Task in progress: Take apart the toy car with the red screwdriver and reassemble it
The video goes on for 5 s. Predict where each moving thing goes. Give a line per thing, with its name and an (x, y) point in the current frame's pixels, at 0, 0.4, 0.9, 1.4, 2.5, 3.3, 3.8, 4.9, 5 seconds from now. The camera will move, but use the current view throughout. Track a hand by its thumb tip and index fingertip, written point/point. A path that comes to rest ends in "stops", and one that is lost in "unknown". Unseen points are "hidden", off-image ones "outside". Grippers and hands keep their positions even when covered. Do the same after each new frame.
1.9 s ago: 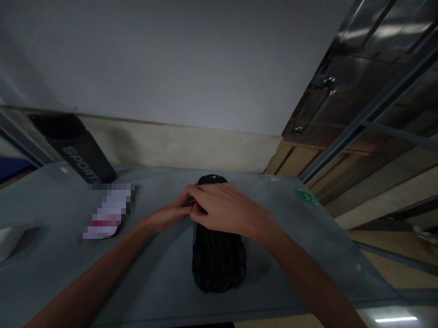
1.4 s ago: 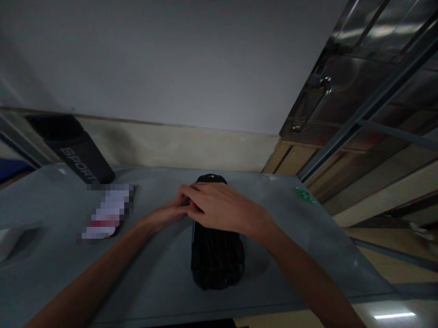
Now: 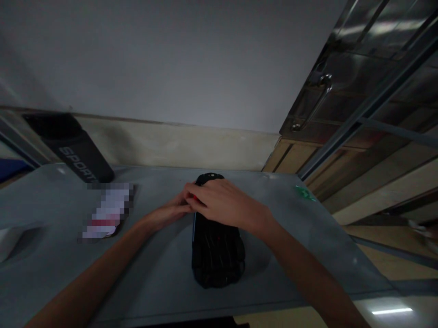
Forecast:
left hand: (194, 209)/(201, 198) (195, 209)/(202, 198) (195, 209)/(203, 199) (195, 209)/(201, 198) (197, 209)/(202, 197) (198, 210)/(203, 177) (194, 187)/(195, 175) (193, 196)/(199, 184) (193, 196)/(199, 185)
right hand: (188, 199)/(188, 200) (187, 201)/(186, 201) (186, 200)/(185, 199) (189, 201)/(190, 199) (196, 200)/(191, 200) (232, 195)/(230, 196) (232, 189)/(230, 189) stops

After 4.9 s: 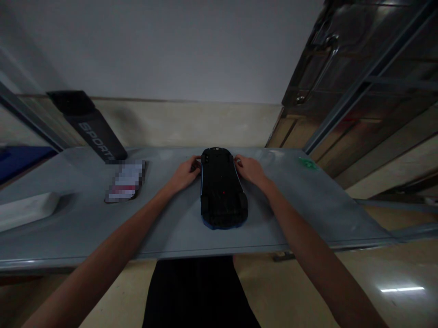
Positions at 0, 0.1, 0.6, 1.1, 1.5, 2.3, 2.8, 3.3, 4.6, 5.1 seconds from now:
left hand: (199, 169)/(204, 159) (199, 169)/(204, 160) (199, 169)/(204, 161) (199, 169)/(205, 160) (200, 169)/(205, 161) (206, 168)/(200, 151) (205, 167)/(203, 153) (203, 168)/(204, 153) unknown
right hand: (234, 162)/(233, 163) (234, 162)/(232, 163) (234, 162)/(232, 163) (234, 163)/(232, 163) (234, 167)/(232, 165) (235, 163)/(231, 160) (239, 140)/(242, 141) (232, 145)/(234, 146) (231, 153)/(233, 145) (232, 153)/(228, 147)

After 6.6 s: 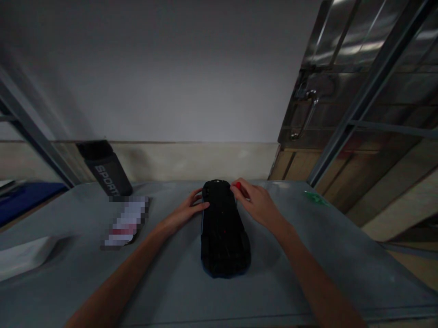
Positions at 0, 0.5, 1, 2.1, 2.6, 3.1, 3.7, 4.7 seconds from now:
small red screwdriver: (238, 188) (242, 191) (241, 191) (243, 192) (245, 193) (243, 192) stops
right hand: (233, 190)/(232, 192) (234, 189)/(235, 191) (234, 189)/(231, 190) (239, 188)/(232, 188) (242, 187)/(236, 185) (234, 188)/(230, 188) (235, 190)/(231, 188) (237, 190)/(229, 186)

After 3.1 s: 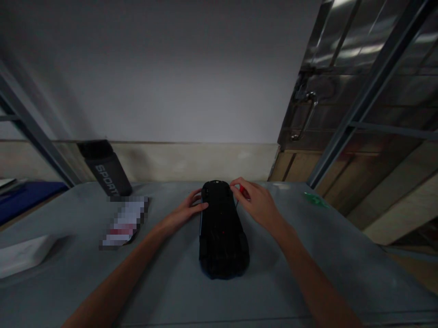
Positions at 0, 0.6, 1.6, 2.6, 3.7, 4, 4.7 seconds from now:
right hand: (233, 188)/(229, 189) (234, 191)/(230, 189) (237, 191)/(228, 186) (236, 190)/(228, 187) (236, 192)/(229, 185) (238, 196)/(231, 189) (234, 191)/(234, 195)

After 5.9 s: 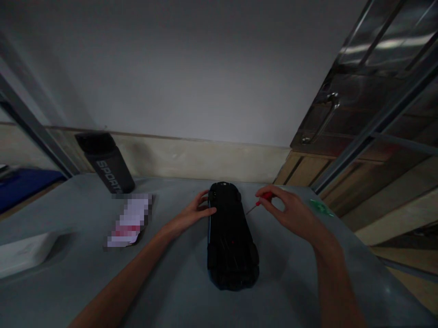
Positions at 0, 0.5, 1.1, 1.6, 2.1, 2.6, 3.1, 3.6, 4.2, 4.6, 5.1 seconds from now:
small red screwdriver: (261, 200) (226, 205) (207, 198) hidden hidden hidden hidden hidden hidden hidden hidden
right hand: (258, 197)/(255, 198) (218, 206)/(217, 209) (209, 206)/(206, 203) (208, 202)/(204, 200) (206, 206)/(202, 203) (207, 204)/(204, 203) (207, 201)/(205, 200) stops

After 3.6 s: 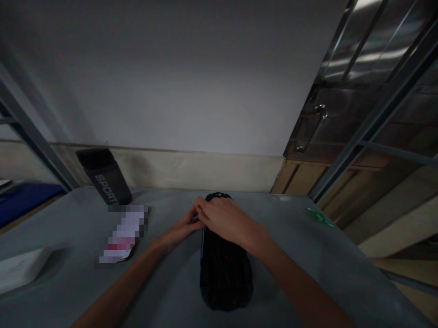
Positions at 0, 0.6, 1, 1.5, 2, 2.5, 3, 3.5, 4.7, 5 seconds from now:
right hand: (200, 213)/(199, 213) (202, 215)/(198, 213) (201, 215)/(198, 215) (199, 212)/(199, 214) (199, 220)/(194, 213) (198, 221)/(196, 217) (200, 216)/(197, 215) (198, 218)/(196, 217) (199, 215)/(197, 214) (200, 221)/(196, 217)

